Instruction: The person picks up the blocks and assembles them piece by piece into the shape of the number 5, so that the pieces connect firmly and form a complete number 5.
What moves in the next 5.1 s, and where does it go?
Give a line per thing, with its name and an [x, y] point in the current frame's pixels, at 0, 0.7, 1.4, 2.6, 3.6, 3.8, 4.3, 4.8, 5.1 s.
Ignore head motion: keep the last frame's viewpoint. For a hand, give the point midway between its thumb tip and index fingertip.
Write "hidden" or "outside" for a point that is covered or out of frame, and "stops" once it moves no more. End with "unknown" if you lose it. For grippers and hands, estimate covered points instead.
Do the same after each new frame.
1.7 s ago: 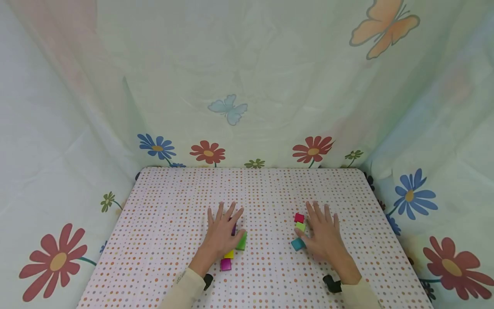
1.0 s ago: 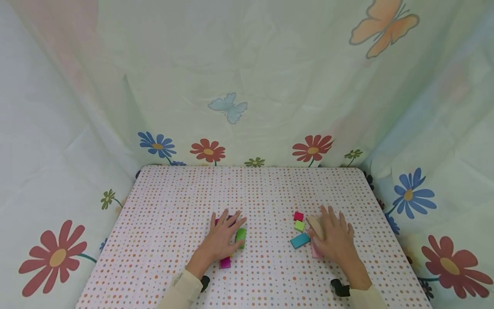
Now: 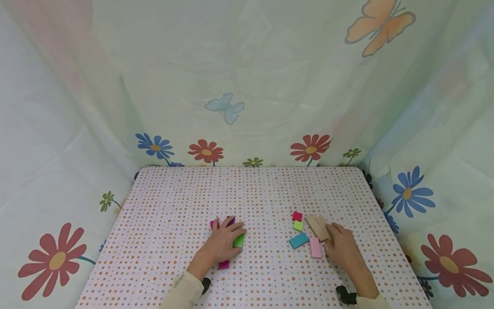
green rectangular block: [239, 239] [239, 239] [240, 240] [248, 237] [249, 237] [249, 237] [251, 233] [253, 228] [253, 224]
plain wooden plank: [323, 226] [324, 226] [327, 226] [276, 227] [273, 231] [273, 232] [272, 229] [269, 224] [268, 222]
left hand: [255, 239] [254, 240] [254, 240] [262, 237] [261, 237] [259, 238] [260, 236] [262, 230] [263, 228]
right hand: [339, 233] [340, 232] [343, 231] [292, 229] [293, 233] [293, 234] [292, 232] [289, 226] [287, 223]

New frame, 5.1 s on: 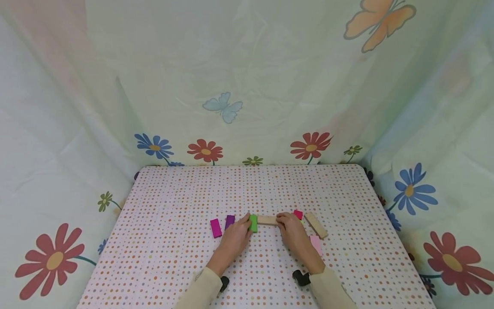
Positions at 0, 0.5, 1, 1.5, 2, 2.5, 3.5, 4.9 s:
dark purple rectangular block: [229, 221] [229, 221] [229, 221] [229, 221] [229, 221] [230, 223] [231, 225] [253, 242]
plain wooden plank: [316, 225] [316, 225] [316, 225] [316, 225] [316, 225] [316, 225] [314, 224] [270, 242]
left hand: [263, 227] [263, 225] [262, 223] [262, 222] [262, 222] [248, 219] [242, 227] [263, 245]
right hand: [288, 221] [288, 218] [288, 217] [288, 216] [287, 215] [311, 217] [326, 224] [282, 242]

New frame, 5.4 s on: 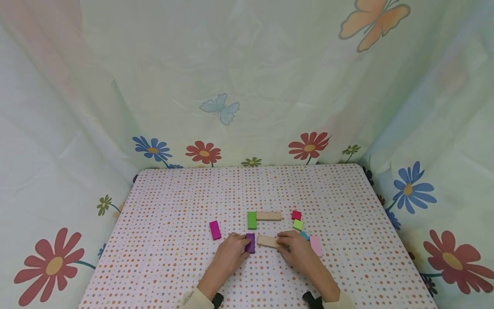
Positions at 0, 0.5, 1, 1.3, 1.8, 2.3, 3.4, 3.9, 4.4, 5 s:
left hand: [260, 247] [263, 242] [263, 241] [263, 240] [263, 240] [262, 240] [263, 240] [263, 240] [265, 232] [275, 232]
right hand: [288, 245] [287, 241] [286, 237] [285, 236] [286, 236] [286, 237] [286, 236] [286, 236] [295, 225] [304, 214]

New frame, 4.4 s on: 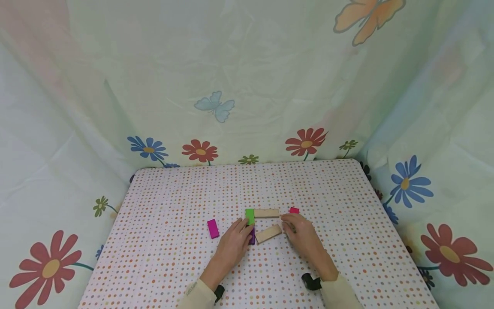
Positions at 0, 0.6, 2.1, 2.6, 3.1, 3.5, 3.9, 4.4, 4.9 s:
red cube: [294, 210] [294, 212] [285, 213] stops
left hand: [263, 230] [274, 230] [278, 234] stops
right hand: [292, 222] [302, 211] [294, 213] [292, 213] [291, 214] [291, 214] [294, 212] [304, 219] [304, 223]

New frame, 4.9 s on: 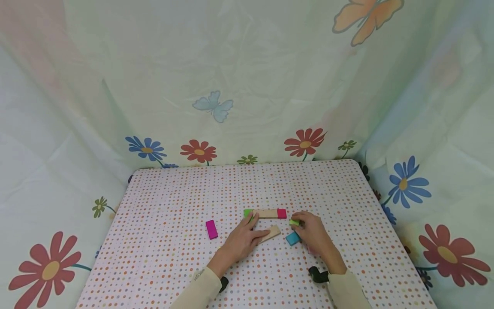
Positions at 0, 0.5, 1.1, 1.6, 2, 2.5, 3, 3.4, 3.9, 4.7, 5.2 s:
lime green cube: [294, 222] [288, 226] stops
right hand: [302, 224] [296, 228] [293, 231] [293, 231] [293, 231] [292, 231] [295, 228] [303, 233] [305, 239] [300, 244] [296, 250]

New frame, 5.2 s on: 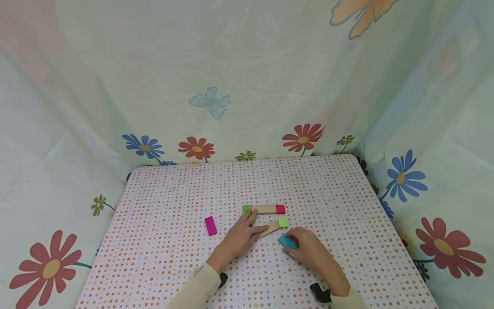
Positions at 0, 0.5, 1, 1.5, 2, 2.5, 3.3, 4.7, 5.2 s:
light pink rectangular block: hidden hidden [311, 230] [311, 230] [311, 230] [311, 230] hidden [282, 241] [265, 251]
right hand: [295, 245] [296, 242] [296, 238] [300, 239] [297, 240] [297, 240] [309, 227] [289, 239] [271, 250]

